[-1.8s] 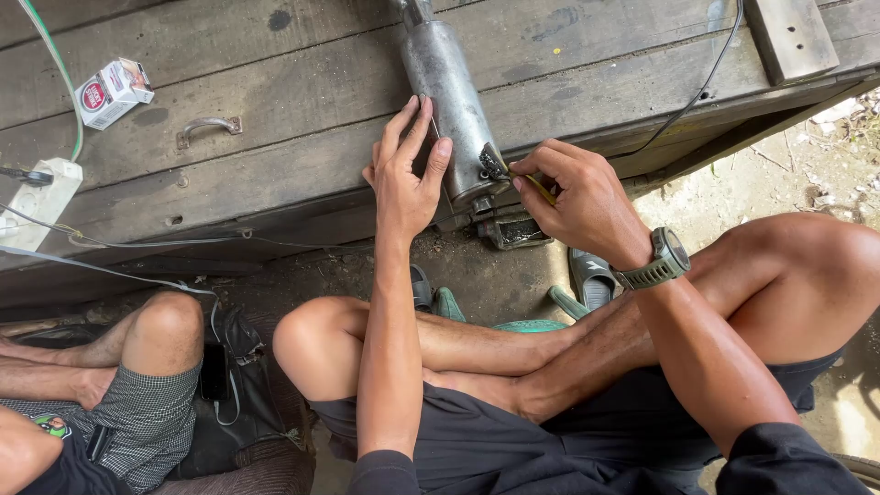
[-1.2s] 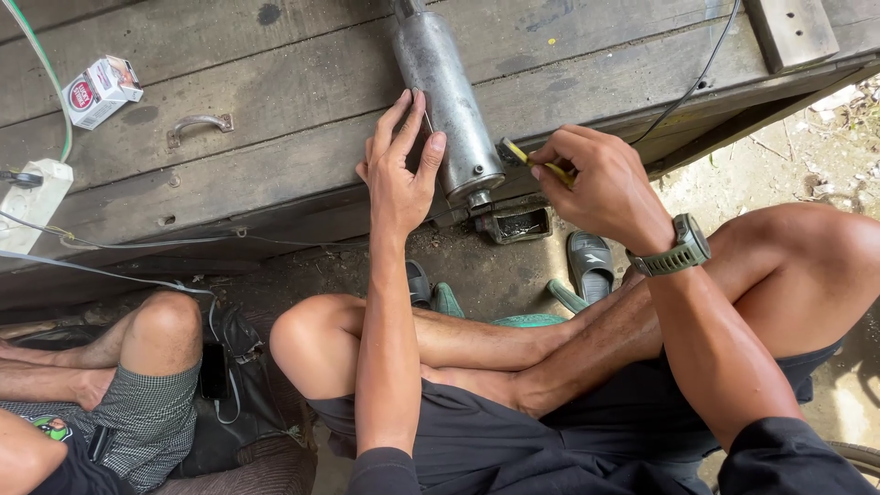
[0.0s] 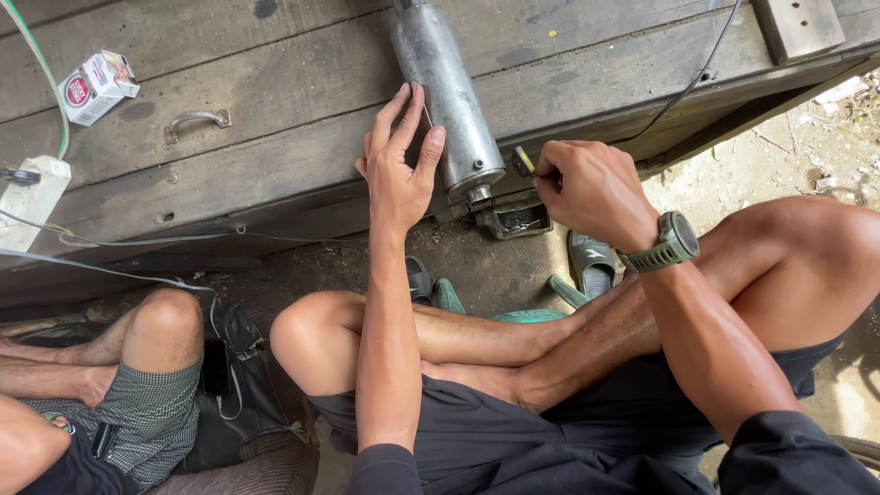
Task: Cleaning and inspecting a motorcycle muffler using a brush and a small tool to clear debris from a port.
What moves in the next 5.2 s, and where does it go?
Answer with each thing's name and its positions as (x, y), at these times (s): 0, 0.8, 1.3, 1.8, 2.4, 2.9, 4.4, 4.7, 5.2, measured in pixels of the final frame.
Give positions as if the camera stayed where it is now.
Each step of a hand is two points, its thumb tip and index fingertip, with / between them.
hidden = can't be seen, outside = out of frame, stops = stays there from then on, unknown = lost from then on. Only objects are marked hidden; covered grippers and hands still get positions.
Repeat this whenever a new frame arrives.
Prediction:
yellow toothbrush with dark bristles: (539, 173) (547, 158) (559, 155) (554, 151) (527, 149) (568, 123) (586, 134) (555, 164) (555, 142)
left hand: (446, 134)/(426, 94) (448, 135)/(428, 97) (447, 134)/(427, 96) (443, 135)/(423, 96) (426, 132)/(422, 96) (427, 130)/(423, 95) (430, 131)/(426, 96) (431, 133)/(420, 96) (438, 135)/(422, 96)
right hand: (548, 184)/(551, 179) (535, 168)/(540, 150) (519, 154)/(519, 160) (518, 150)/(517, 153) (505, 152)/(488, 151) (536, 114)/(520, 121) (564, 133)/(582, 129) (534, 172)/(550, 166) (530, 152)/(536, 148)

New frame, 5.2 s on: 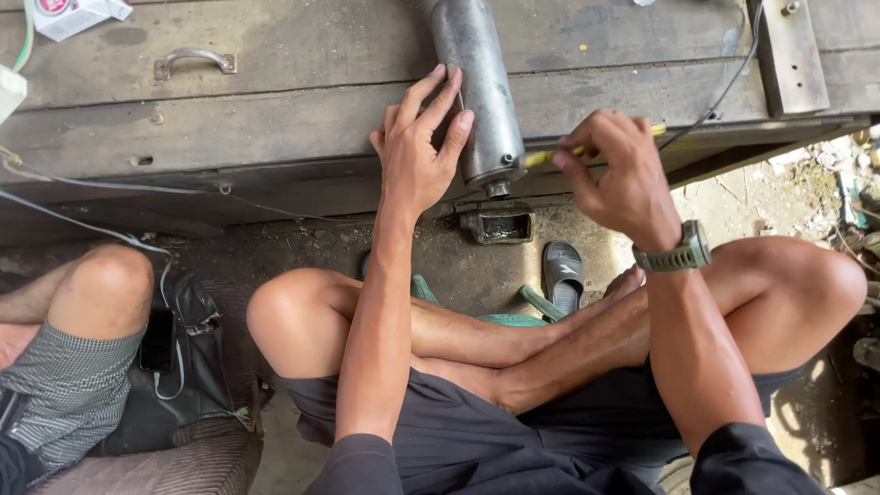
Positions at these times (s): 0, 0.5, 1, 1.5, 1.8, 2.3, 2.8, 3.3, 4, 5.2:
yellow toothbrush with dark bristles: (584, 148) (555, 181) (552, 206) (546, 208) (533, 206) (534, 203) (531, 208) (531, 209) (555, 194) (564, 156)
right hand: (557, 153)/(565, 151) (557, 178)/(558, 170) (543, 171)/(545, 171) (541, 182)/(546, 185) (530, 179)/(538, 182) (537, 178)/(545, 177) (533, 183)/(543, 179) (532, 184)/(544, 184) (559, 168)/(576, 167) (545, 151)/(539, 141)

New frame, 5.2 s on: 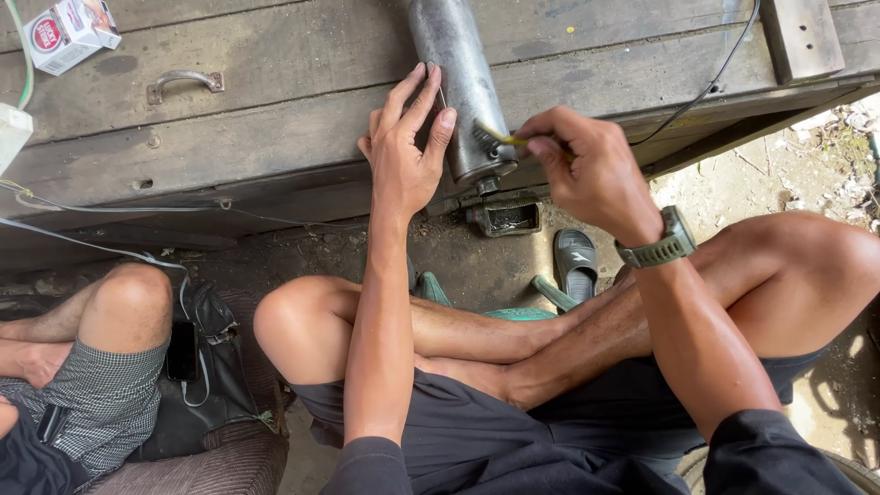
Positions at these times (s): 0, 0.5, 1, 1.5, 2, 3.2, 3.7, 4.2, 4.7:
yellow toothbrush with dark bristles: (550, 147) (569, 138) (537, 149) (551, 146) (571, 129) (565, 130) (552, 133) (549, 144) (548, 95)
left hand: (459, 114)/(442, 75) (458, 114)/(443, 77) (456, 112)/(441, 75) (457, 115)/(442, 76) (456, 112)/(441, 74) (441, 109)/(439, 73) (441, 112)/(436, 74) (441, 113)/(436, 74) (450, 115)/(437, 75)
right hand: (530, 144)/(522, 135) (551, 133)/(546, 131) (522, 150)/(513, 143) (529, 142)/(523, 135) (549, 125)/(538, 120) (553, 129)/(543, 122) (535, 132)/(533, 128) (516, 145)/(524, 139) (516, 88)/(523, 84)

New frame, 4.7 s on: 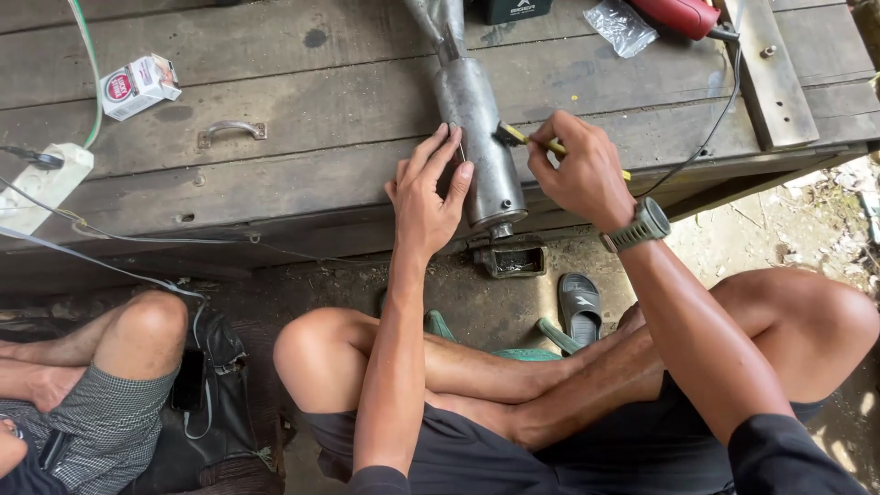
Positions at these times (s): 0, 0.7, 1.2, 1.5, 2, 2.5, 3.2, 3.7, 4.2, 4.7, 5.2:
yellow toothbrush with dark bristles: (561, 151) (572, 169) (567, 156) (570, 153) (578, 143) (598, 138) (583, 168) (560, 181) (567, 159) (568, 161) (556, 165)
left hand: (473, 166)/(463, 131) (475, 167)/(465, 134) (475, 168)/(468, 134) (475, 167)/(470, 134) (475, 166)/(469, 132) (475, 170)/(464, 138) (469, 163)/(462, 130) (451, 170)/(459, 133) stops
right hand: (532, 145)/(538, 141) (542, 169)/(550, 170) (536, 155)/(542, 156) (539, 153)/(544, 155) (547, 140)/(551, 142) (582, 137)/(589, 129) (561, 171)/(557, 161) (537, 191)/(533, 181) (538, 171)/(534, 164) (529, 171)/(530, 166) (524, 166)/(520, 171)

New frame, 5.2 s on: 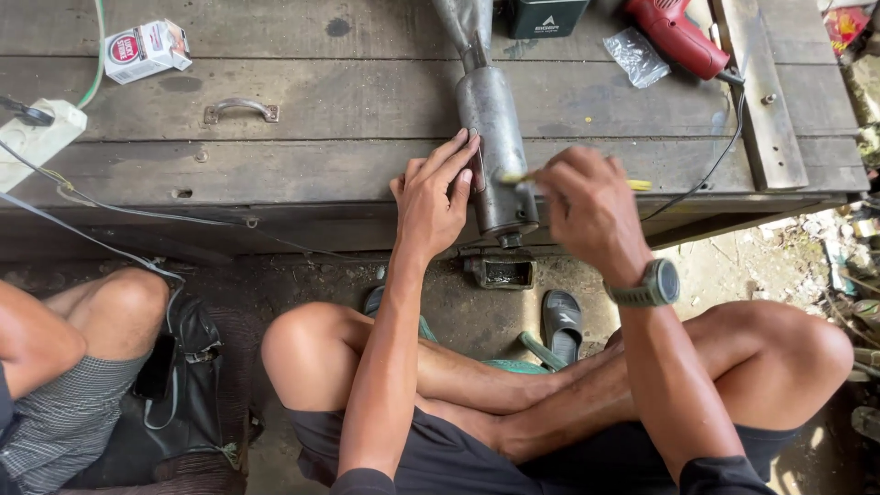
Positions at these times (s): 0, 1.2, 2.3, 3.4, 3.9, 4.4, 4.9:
yellow toothbrush with dark bristles: (575, 182) (583, 165) (559, 165) (567, 180) (575, 185) (555, 173) (575, 192)
left hand: (466, 175)/(478, 140) (450, 172)/(450, 128) (495, 177)/(473, 140) (495, 174)/(470, 143) (489, 173)/(473, 143) (483, 174)/(477, 146) (481, 175)/(476, 144)
right hand: (543, 180)/(538, 185) (577, 171)/(575, 157) (552, 162)/(542, 162) (558, 179)/(550, 179) (559, 185)/(551, 186) (548, 172)/(537, 169) (554, 196)/(551, 194)

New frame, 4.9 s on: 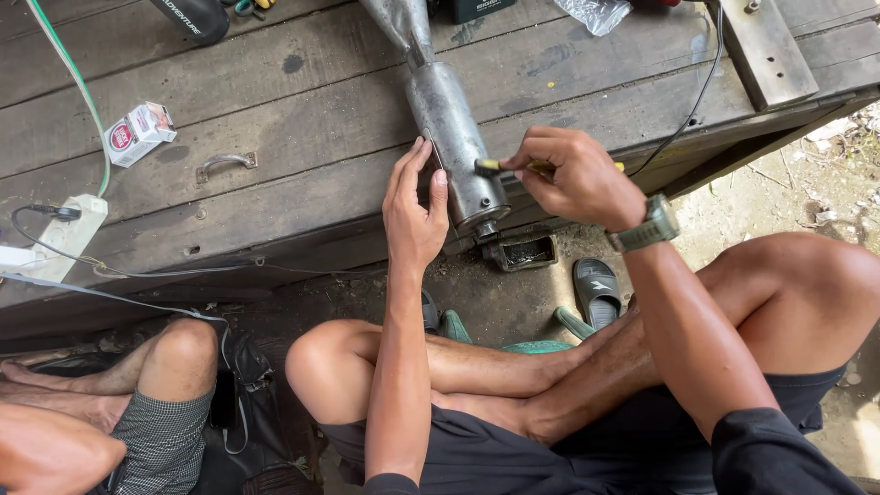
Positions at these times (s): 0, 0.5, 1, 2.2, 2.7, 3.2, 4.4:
yellow toothbrush with dark bristles: (547, 165) (569, 168) (568, 155) (547, 168) (556, 155) (567, 145) (554, 154)
right hand: (526, 173)/(523, 173) (539, 185)/(534, 192) (539, 184)/(536, 185) (522, 200)/(517, 203) (529, 180)/(524, 190) (537, 172)/(526, 180) (533, 183)/(530, 186)

